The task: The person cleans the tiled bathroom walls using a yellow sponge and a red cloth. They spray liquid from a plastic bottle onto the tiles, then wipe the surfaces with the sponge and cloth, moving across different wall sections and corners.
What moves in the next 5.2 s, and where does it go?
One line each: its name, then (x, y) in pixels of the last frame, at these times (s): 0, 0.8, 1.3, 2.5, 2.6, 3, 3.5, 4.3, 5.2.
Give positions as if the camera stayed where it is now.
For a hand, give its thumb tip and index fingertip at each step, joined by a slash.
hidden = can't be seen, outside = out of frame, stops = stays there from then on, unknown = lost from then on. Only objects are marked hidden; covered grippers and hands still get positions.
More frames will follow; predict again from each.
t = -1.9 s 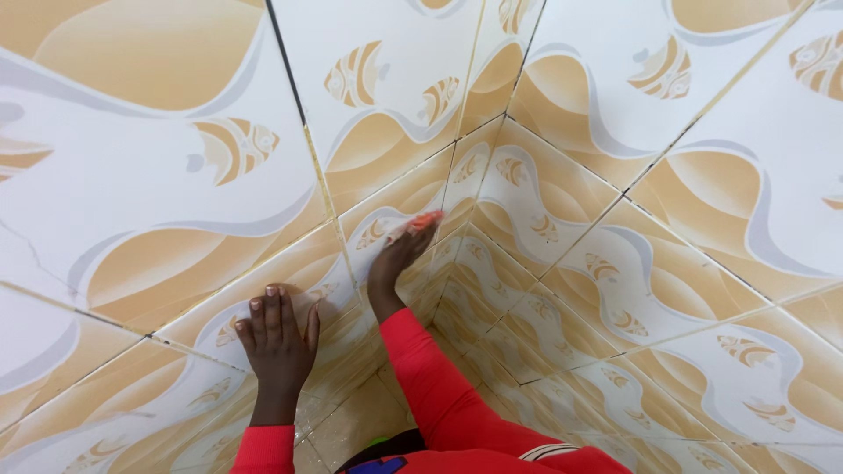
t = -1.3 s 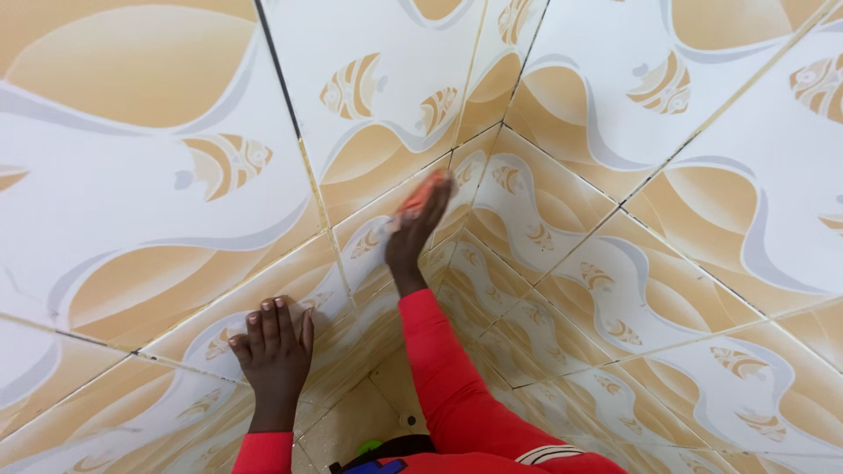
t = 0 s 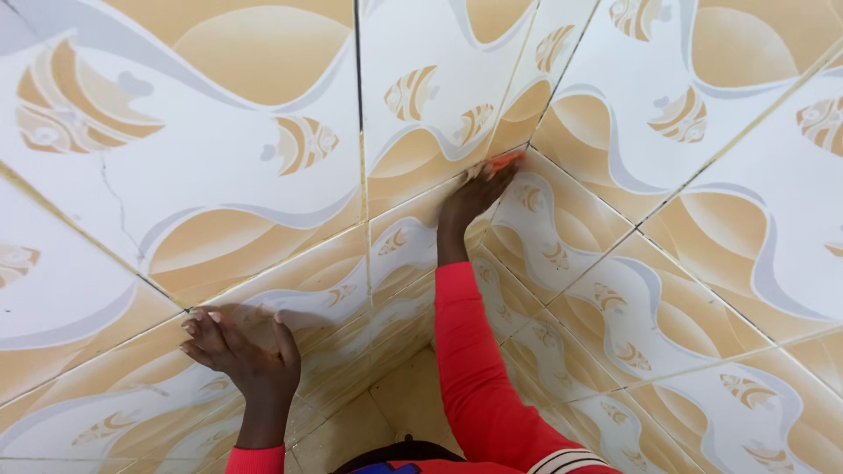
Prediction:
orange-red cloth: (495, 166) (400, 216) (249, 162) (209, 300) (251, 306) (169, 171) (168, 343) (48, 417) outside
left hand: (276, 318)/(216, 315) (214, 329)/(116, 348) (191, 343)/(94, 354) (136, 400)/outside (128, 406)/outside (112, 421)/outside outside outside outside
right hand: (485, 162)/(520, 155) (387, 228)/(422, 201) (213, 217)/(242, 159) (169, 333)/(184, 287) (217, 331)/(239, 291) (107, 194)/(199, 131) (139, 372)/(123, 337) (32, 449)/outside outside

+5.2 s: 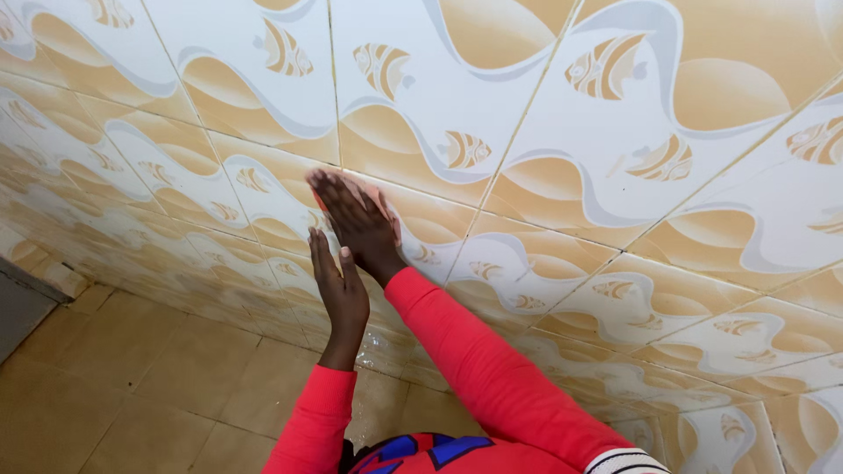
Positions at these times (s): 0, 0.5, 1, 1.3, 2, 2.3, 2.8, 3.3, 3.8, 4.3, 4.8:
orange-red cloth: (353, 203) (521, 227) (436, 243) (558, 262) (498, 287) (645, 244) (517, 292) (677, 269) (597, 331) (720, 254) (647, 349)
left hand: (347, 249)/(323, 228) (377, 248)/(353, 225) (412, 244)/(387, 217) (433, 255)/(403, 221) (480, 278)/(479, 245) (464, 289)/(461, 256) (470, 305)/(466, 271) (477, 335)/(475, 297) (470, 299)/(454, 262) (479, 305)/(461, 265) (478, 266)/(446, 228)
right hand: (338, 215)/(324, 183) (489, 218)/(541, 214) (409, 250)/(425, 227) (530, 254)/(579, 259) (466, 286)/(488, 268) (613, 238)/(672, 252) (481, 283)/(524, 280) (648, 267)/(709, 277) (577, 330)/(615, 336) (682, 254)/(744, 255) (627, 337)/(670, 351)

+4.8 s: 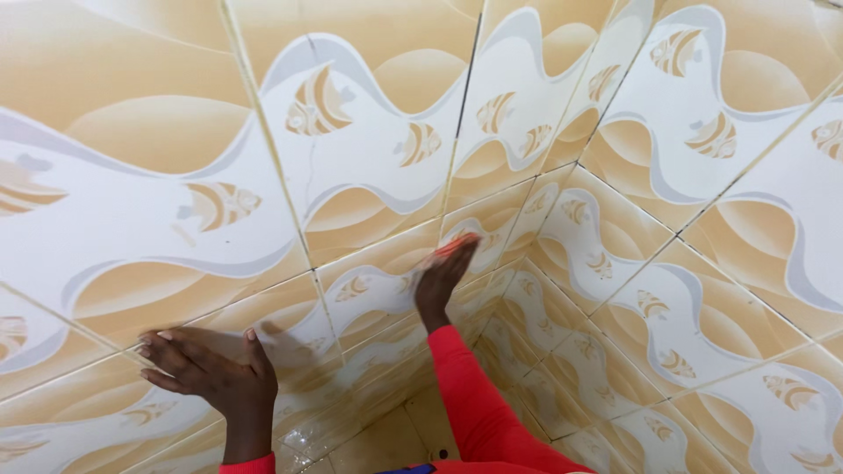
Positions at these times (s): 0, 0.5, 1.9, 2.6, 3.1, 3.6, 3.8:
orange-red cloth: (452, 250) (259, 125) (369, 272) (175, 332) (227, 365) (157, 332) (200, 394)
left hand: (249, 331)/(165, 335) (233, 354)/(154, 339) (215, 393)/(140, 388) (215, 429)/(158, 437) (111, 328)/(80, 313) (182, 412)/(137, 428) (243, 397)/(195, 415)
right hand: (433, 254)/(466, 238) (223, 168)/(260, 107) (351, 289)/(360, 258) (156, 361)/(127, 337) (221, 372)/(189, 365) (145, 357)/(117, 338) (195, 396)/(157, 426)

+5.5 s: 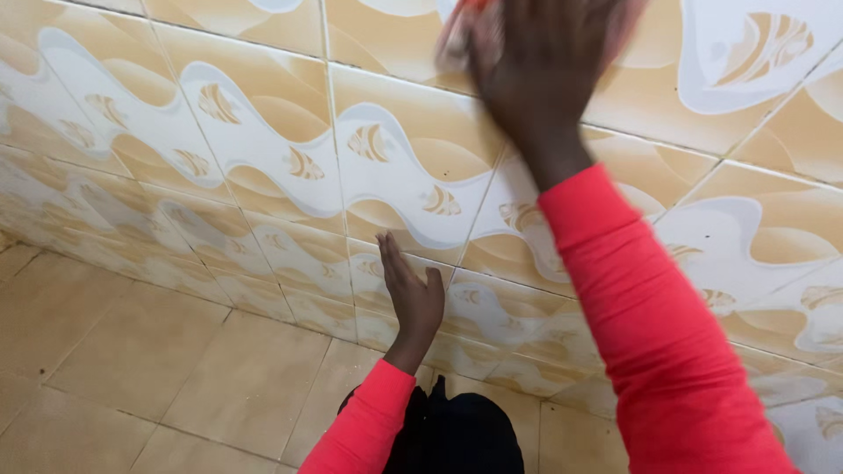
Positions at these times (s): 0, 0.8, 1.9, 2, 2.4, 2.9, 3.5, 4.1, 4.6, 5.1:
orange-red cloth: (540, 20) (579, 84) (648, 150) (614, 222) (570, 303) (742, 237) (774, 240) (700, 356) (798, 194) (822, 392)
left hand: (430, 274)/(387, 237) (487, 225)/(480, 186) (552, 204)/(564, 168) (554, 209)/(562, 170) (551, 196)/(566, 162) (621, 232)/(659, 201) (644, 224)/(675, 197) (712, 252)/(752, 216) (687, 248)/(720, 206) (683, 247)/(719, 199)
right hand: (461, 81)/(489, 17) (528, 86)/(570, 43) (597, 161)/(669, 131) (569, 225)/(624, 202) (534, 297)/(578, 277) (693, 227)/(787, 220) (725, 226)/(828, 223) (681, 343)/(734, 364) (724, 206)/(797, 170) (821, 385)/(841, 410)

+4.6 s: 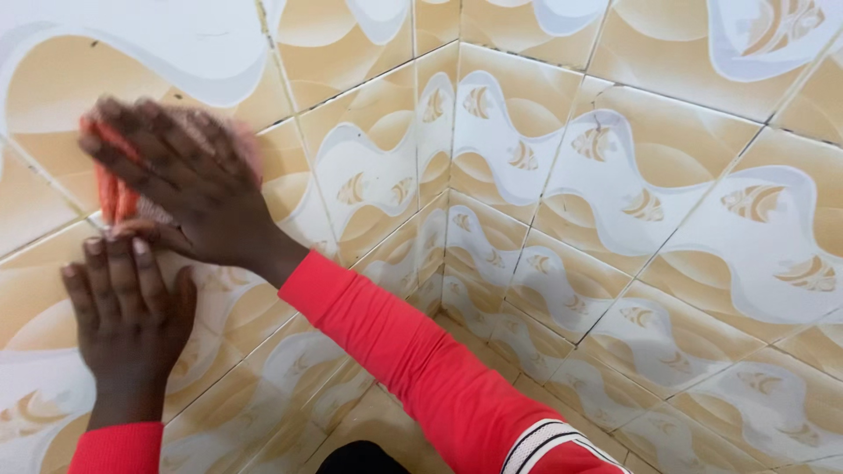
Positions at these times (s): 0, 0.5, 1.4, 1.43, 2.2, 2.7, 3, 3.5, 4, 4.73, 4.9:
orange-red cloth: (169, 161) (407, 196) (422, 191) (416, 193) (436, 89) (273, 199) (267, 131) (343, 324) (241, 384) (161, 415) (169, 451)
left hand: (187, 270)/(134, 234) (189, 267)/(134, 223) (216, 270)/(132, 243) (215, 270)/(131, 243) (224, 274)/(138, 252) (216, 280)/(135, 260) (211, 290)/(141, 275) (223, 354)/(151, 371) outside outside/(279, 472) outside/(281, 473)
right hand: (141, 226)/(131, 150) (400, 196)/(424, 191) (427, 164)/(450, 162) (420, 172)/(442, 176) (421, 98)/(454, 73) (248, 210)/(291, 169) (244, 149)/(280, 88) (339, 319)/(362, 300) (234, 413)/(231, 384) (159, 460)/(141, 428) outside

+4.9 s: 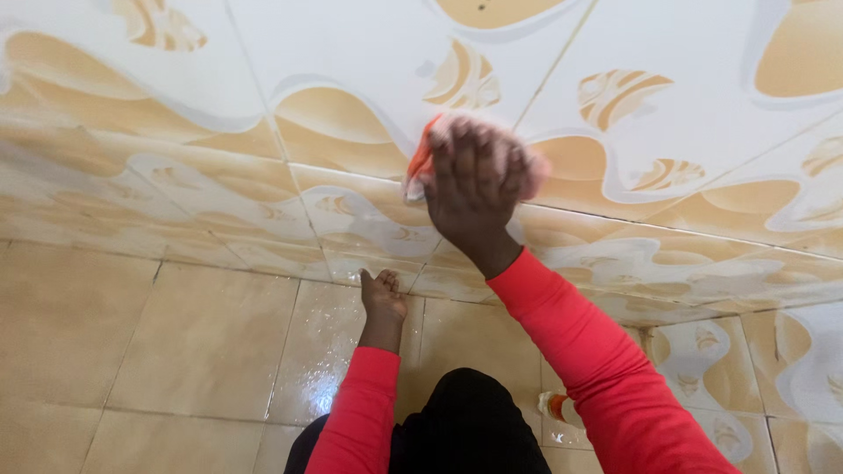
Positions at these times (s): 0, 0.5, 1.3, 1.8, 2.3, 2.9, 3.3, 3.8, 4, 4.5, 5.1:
orange-red cloth: (472, 157) (419, 220) (410, 241) (542, 156) (507, 283) (516, 242) (594, 281) (593, 249) (621, 297) (708, 202) (677, 283)
left hand: (362, 268)/(391, 266) (348, 282)/(374, 274) (353, 283)/(379, 276) (355, 282)/(380, 286) (361, 273)/(375, 278) (461, 241)/(421, 206) (530, 264)/(499, 210) (626, 269)/(679, 242) (658, 259)/(718, 253) (648, 226)/(695, 213) (649, 211)/(701, 182)
right hand: (431, 180)/(441, 144) (412, 230)/(383, 213) (406, 252)/(371, 239) (500, 167)/(562, 134) (508, 278)/(536, 284) (474, 239)/(516, 222) (616, 278)/(625, 291) (551, 235)/(585, 222) (605, 283)/(642, 303) (648, 210)/(703, 196) (682, 271)/(688, 289)

